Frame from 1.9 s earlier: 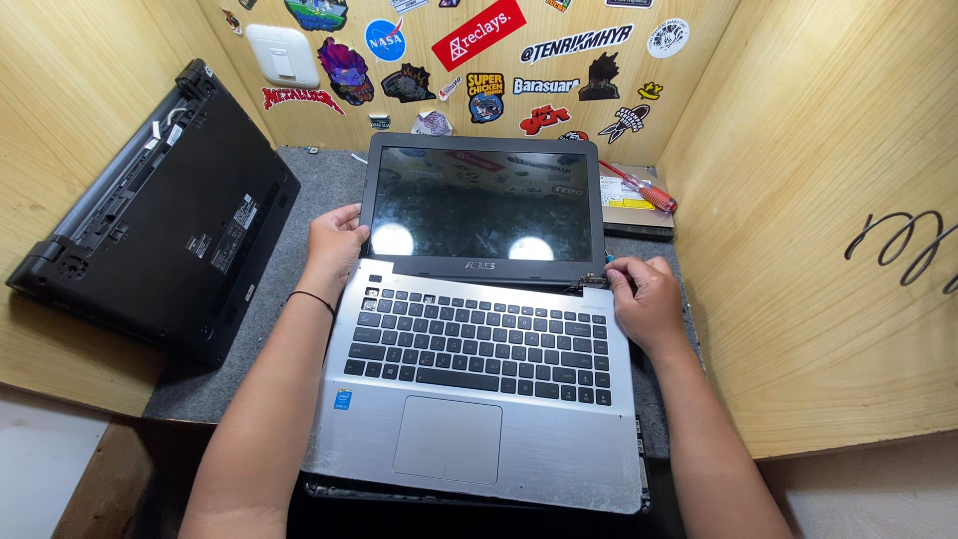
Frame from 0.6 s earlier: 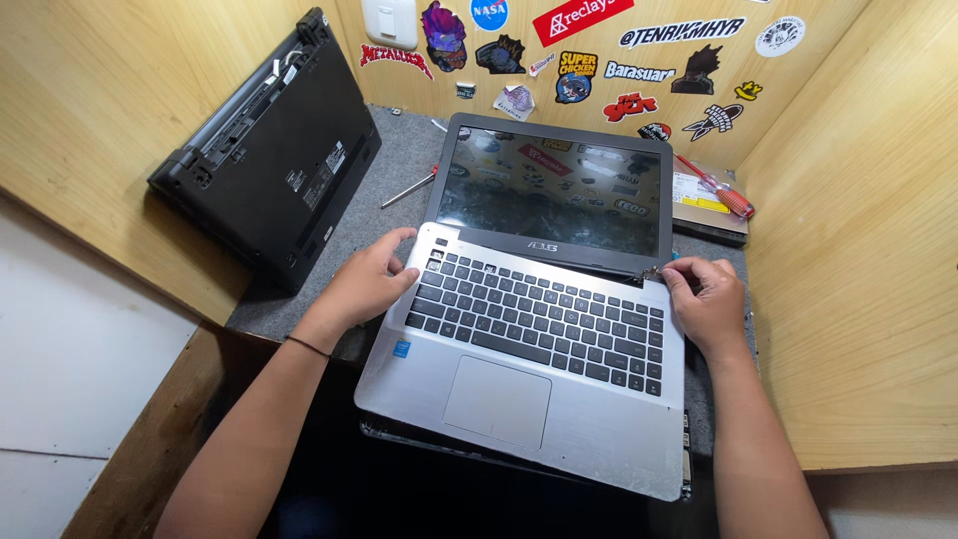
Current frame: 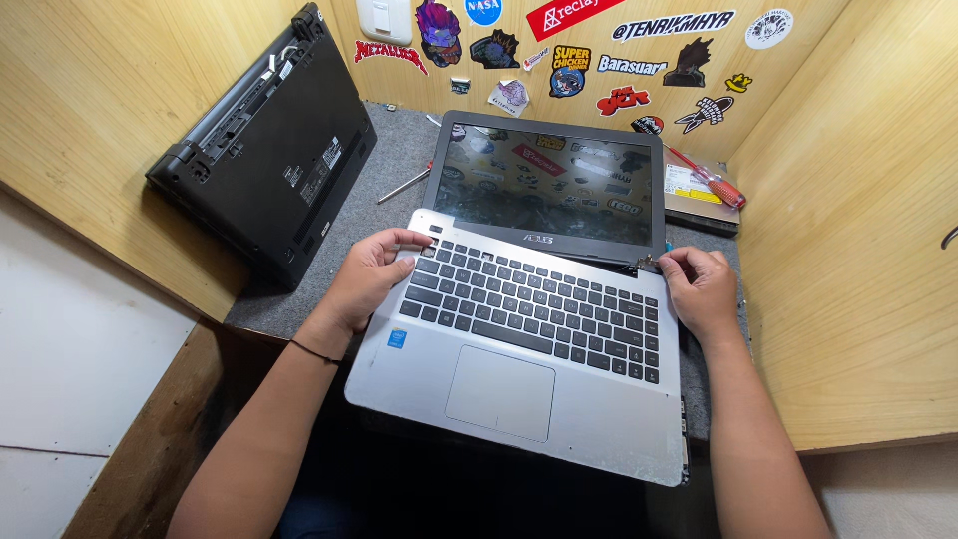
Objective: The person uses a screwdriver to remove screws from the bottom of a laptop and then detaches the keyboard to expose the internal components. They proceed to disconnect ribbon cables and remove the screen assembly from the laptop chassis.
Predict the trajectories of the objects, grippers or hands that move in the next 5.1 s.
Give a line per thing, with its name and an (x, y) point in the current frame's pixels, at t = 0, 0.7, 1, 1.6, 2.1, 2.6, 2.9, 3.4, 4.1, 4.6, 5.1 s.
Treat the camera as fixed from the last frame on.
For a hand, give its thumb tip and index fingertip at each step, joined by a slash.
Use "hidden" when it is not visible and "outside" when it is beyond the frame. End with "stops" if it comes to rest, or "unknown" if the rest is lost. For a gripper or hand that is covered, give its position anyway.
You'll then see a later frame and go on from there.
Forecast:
silver keyboard top case: (524, 344) (481, 234) (472, 139) (341, 95) (333, 120) (328, 128) (311, 127) (300, 142) (289, 147) stops
red screwdriver with translucent handle: (711, 181) (711, 181) (711, 181) (711, 181) (711, 181) (711, 181) (711, 181) (711, 181) (711, 181) (685, 168) (676, 183)
left hand: (414, 261)/(431, 236) (339, 170)/(340, 163) (311, 109)/(313, 100) (246, 96)/(278, 100) (285, 157)/(305, 169) (269, 182)/(283, 166) (248, 188)/(254, 154) (254, 218)/(259, 184) (468, 471)/(470, 432) (472, 414)/(494, 399) (524, 371)/(509, 325)
right hand: (665, 260)/(664, 261) (669, 258)/(666, 260) (660, 260)/(659, 262) (663, 260)/(659, 265) (662, 259)/(658, 262) (666, 258)/(662, 261) (688, 256)/(684, 264) (698, 265)/(689, 262) (718, 201)/(705, 185) (696, 204)/(703, 172) (668, 194)/(684, 187)

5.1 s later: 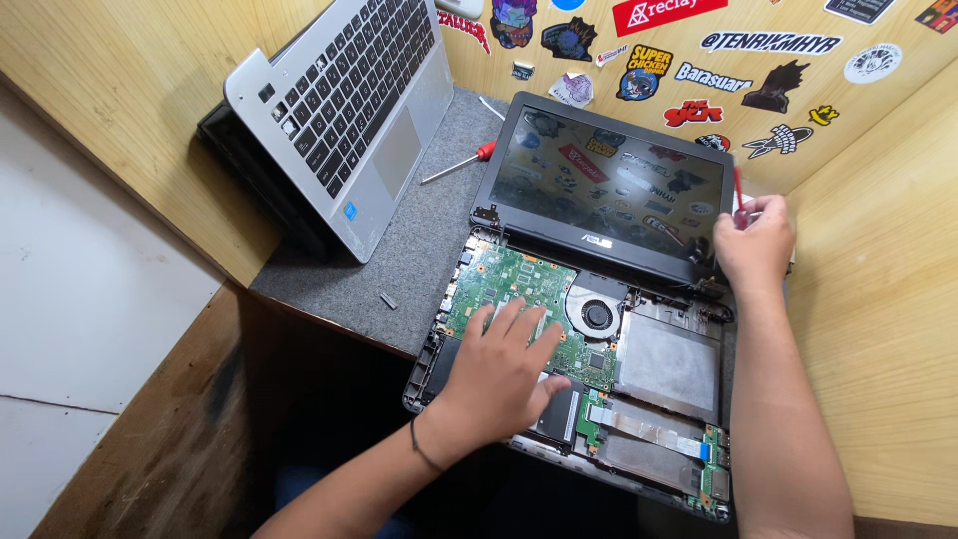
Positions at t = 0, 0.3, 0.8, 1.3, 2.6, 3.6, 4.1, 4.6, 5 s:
black ASUS laptop screen assembly: (608, 187) (608, 187) (610, 188) (608, 181) (672, 151) (663, 214) (667, 191) (679, 172) (671, 174)
red screwdriver with translucent handle: (741, 207) (727, 211) (747, 202) (775, 200) (837, 233) (850, 268) (841, 259) (851, 257) (839, 254)
left hand: (566, 384)/(556, 334) (569, 338)/(545, 276) (569, 340)/(546, 277) (564, 333)/(545, 275) (480, 227)/(484, 216) (474, 232)/(476, 220) (461, 221)/(477, 222) (479, 230)/(491, 223) (476, 237)/(482, 220)
right hand: (730, 217)/(748, 212) (712, 229)/(734, 216) (720, 219)/(730, 211) (727, 207)/(732, 207) (778, 222)/(797, 217) (794, 242)/(815, 255) (800, 241)/(814, 246) (807, 233)/(829, 275) (801, 230)/(815, 265)

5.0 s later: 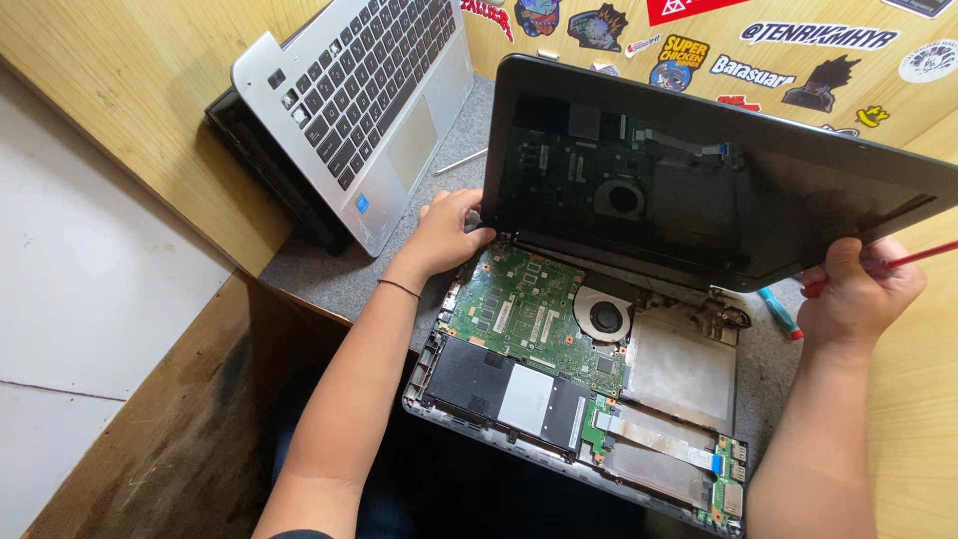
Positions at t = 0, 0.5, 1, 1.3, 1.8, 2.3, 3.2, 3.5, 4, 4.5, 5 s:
black ASUS laptop screen assembly: (704, 174) (701, 166) (700, 161) (692, 156) (672, 157) (673, 157) (674, 171) (678, 168) (677, 159) (672, 157) (679, 166)
red screwdriver with translucent handle: (883, 266) (882, 263) (874, 249) (864, 240) (851, 224) (850, 227) (858, 246) (852, 243) (850, 245) (849, 249) (864, 269)
left hand: (491, 233)/(498, 216) (469, 232)/(473, 220) (482, 254)/(485, 243) (501, 269)/(489, 242) (498, 248)/(490, 243) (531, 361)/(549, 299) (627, 406)/(622, 350) (622, 407)/(616, 343) (625, 398)/(618, 342) (625, 396)/(616, 357) (456, 282)/(462, 259)
right hand: (841, 239)/(855, 277) (839, 235)/(842, 267) (829, 220)/(849, 268) (823, 214)/(835, 252) (807, 204)/(819, 227) (811, 205)/(811, 219) (822, 214)/(817, 235) (819, 213)/(820, 247) (816, 215)/(817, 238) (819, 218)/(819, 242) (848, 236)/(836, 255)

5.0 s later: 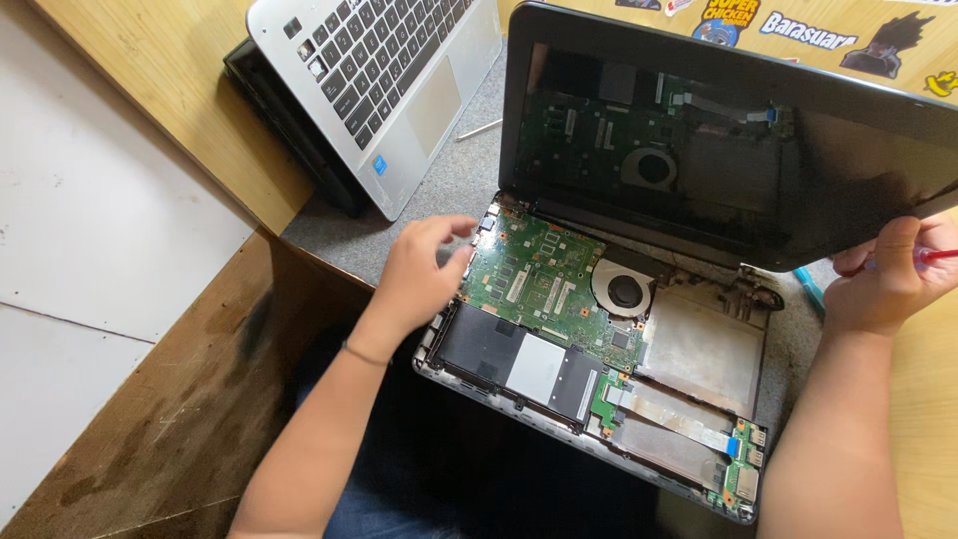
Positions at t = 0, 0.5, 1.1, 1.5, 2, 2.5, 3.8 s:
black ASUS laptop screen assembly: (718, 138) (726, 141) (705, 177) (689, 234) (671, 254) (689, 210) (732, 152)
red screwdriver with translucent handle: (922, 258) (931, 253) (945, 276) (952, 280) outside outside outside
left hand: (468, 250)/(476, 227) (507, 197)/(493, 178) (503, 178)/(501, 183) (498, 184)/(499, 182) (489, 187)/(486, 182) (506, 176)/(486, 194) (506, 196)/(506, 186)
right hand: (906, 219)/(890, 242) (899, 220)/(900, 244) (917, 231)/(919, 237) (909, 260)/(900, 246) (945, 274)/(895, 235) (908, 236)/(891, 276) (930, 226)/(924, 274)

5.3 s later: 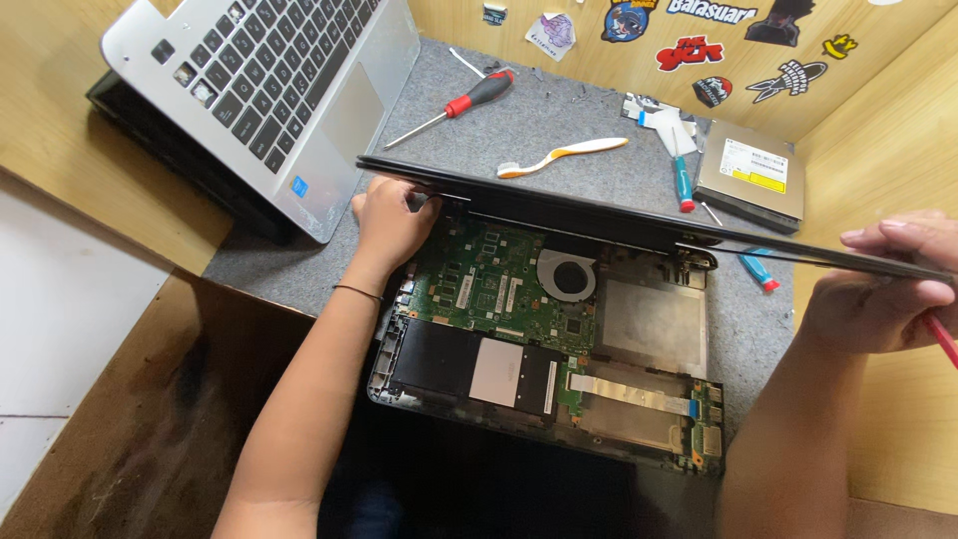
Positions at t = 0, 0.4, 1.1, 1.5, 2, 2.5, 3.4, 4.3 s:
black ASUS laptop screen assembly: (636, 222) (634, 169) (638, 110) (622, 106) (617, 114) (622, 111) (633, 114) (594, 120)
red screwdriver with translucent handle: (937, 329) (906, 246) (791, 182) (596, 271) (645, 301) (668, 325) (639, 272) (607, 305)
left hand: (437, 197)/(434, 193) (428, 192)/(436, 180) (450, 141)/(458, 120) (440, 133)/(450, 122) (439, 130)/(450, 123) (439, 139)/(449, 133) (448, 149)/(451, 106) (449, 148)/(465, 117)
right hand: (950, 296)/(891, 239) (895, 208)/(872, 211) (772, 177)/(784, 223) (579, 272)/(568, 270) (602, 328)/(594, 302) (621, 331)/(615, 306) (633, 324)/(633, 255) (618, 303)/(642, 269)

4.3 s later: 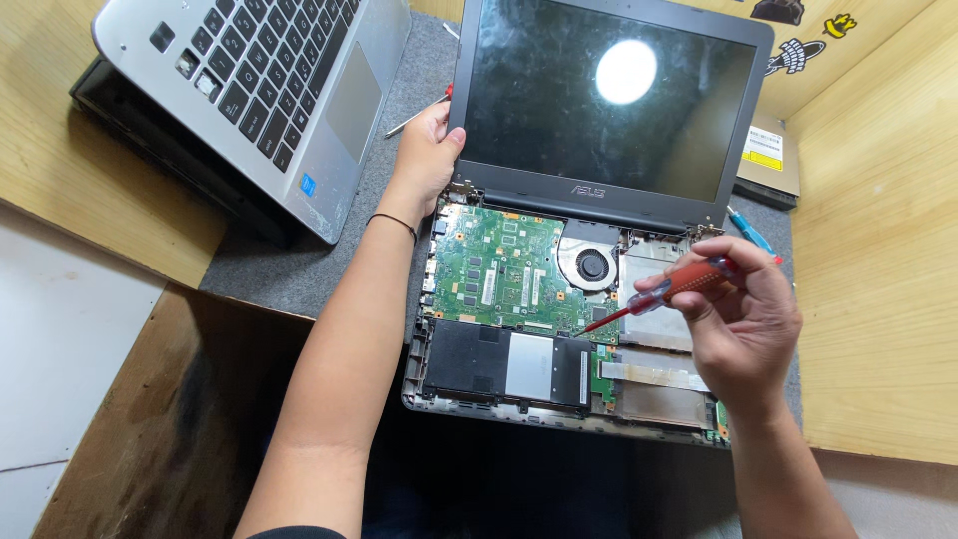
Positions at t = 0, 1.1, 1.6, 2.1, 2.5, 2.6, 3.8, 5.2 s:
black ASUS laptop screen assembly: (606, 102) (582, 126) stops
red screwdriver with translucent handle: (662, 293) (638, 285) (641, 290) (639, 301) (633, 306) (635, 306) (596, 317) (569, 340)
left hand: (459, 135)/(474, 101) (467, 144)/(451, 154) (467, 180)/(476, 158) (535, 432)/(554, 432) (548, 470)/(563, 464) (541, 469)/(558, 466) (535, 415)/(532, 406) (609, 332)/(601, 338)
right hand: (674, 291)/(697, 256) (652, 280)/(675, 248) (657, 287)/(682, 258) (653, 300)/(676, 271) (653, 303)/(672, 275) (656, 301)/(676, 273) (681, 311)/(623, 306) (603, 331)/(598, 318)

